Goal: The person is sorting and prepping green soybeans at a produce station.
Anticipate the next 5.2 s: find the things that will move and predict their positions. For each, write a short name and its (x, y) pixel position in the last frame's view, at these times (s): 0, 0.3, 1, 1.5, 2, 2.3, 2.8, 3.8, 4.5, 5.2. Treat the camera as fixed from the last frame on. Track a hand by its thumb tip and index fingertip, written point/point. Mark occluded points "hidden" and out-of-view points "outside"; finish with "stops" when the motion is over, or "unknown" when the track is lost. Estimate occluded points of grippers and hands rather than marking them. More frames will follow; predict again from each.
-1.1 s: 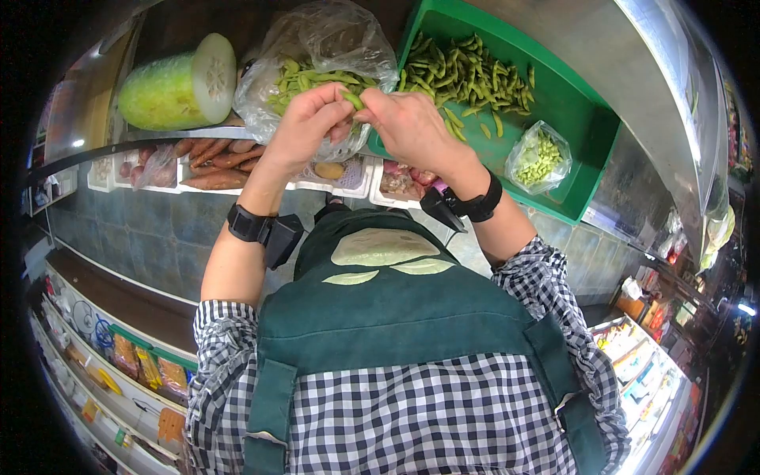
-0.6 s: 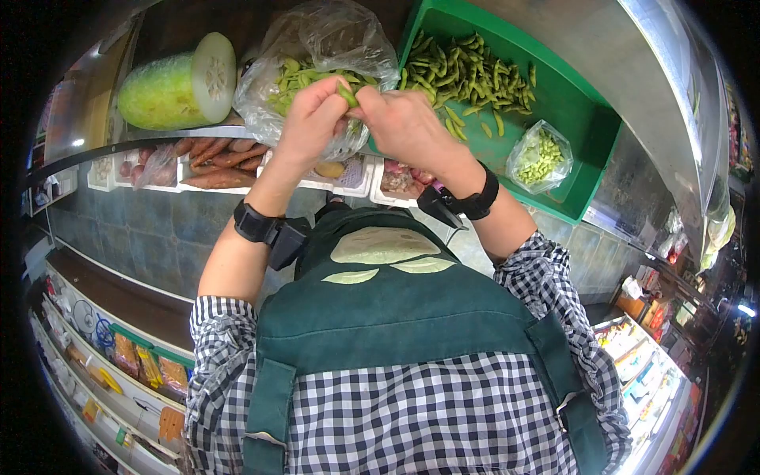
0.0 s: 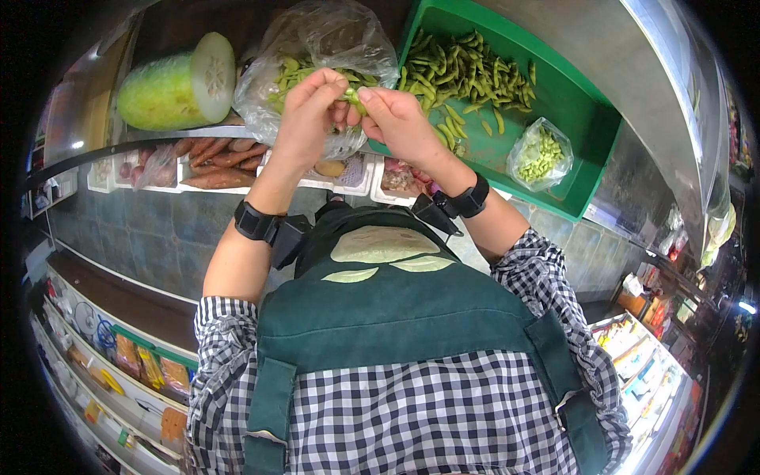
green soybean pod: (353, 97) (353, 103) (354, 113) hidden hidden hidden hidden hidden hidden hidden
green soybean pod: hidden hidden hidden hidden hidden (377, 108) (353, 103) (351, 104) (350, 102) hidden
left hand: (341, 81)/(345, 92) (351, 96)/(352, 98) (347, 94)/(351, 100) (331, 90)/(320, 70) (377, 105)/(375, 114) (370, 96)/(367, 112) (352, 105)/(348, 118) (349, 92)/(352, 99) (335, 83)/(339, 88) (383, 107)/(382, 96)
right hand: (363, 87)/(359, 119) (358, 97)/(365, 116) (359, 105)/(352, 119) (416, 102)/(419, 111) (411, 119)/(417, 113) (383, 120)/(393, 114) (368, 120)/(388, 118) (357, 101)/(359, 130) (364, 103)/(356, 118) (422, 93)/(425, 89)

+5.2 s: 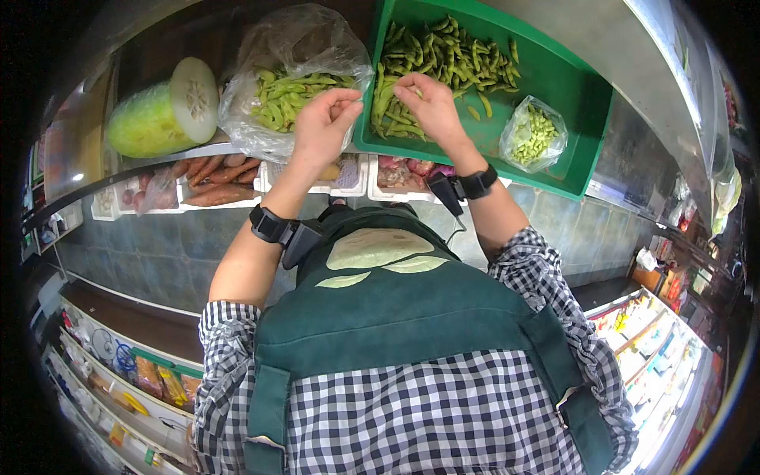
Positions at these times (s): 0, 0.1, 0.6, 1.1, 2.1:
green soybean pod: (391, 90) (379, 101) (343, 97) (332, 113) (345, 135)
left hand: (359, 106)/(357, 95) (366, 100)/(364, 93) (331, 93)/(336, 93) (325, 110)/(322, 112) (325, 116)/(329, 115)
right hand: (399, 86)/(402, 82) (392, 95)/(391, 91) (355, 111)/(373, 108) (364, 129)/(365, 121) (343, 121)/(347, 133)

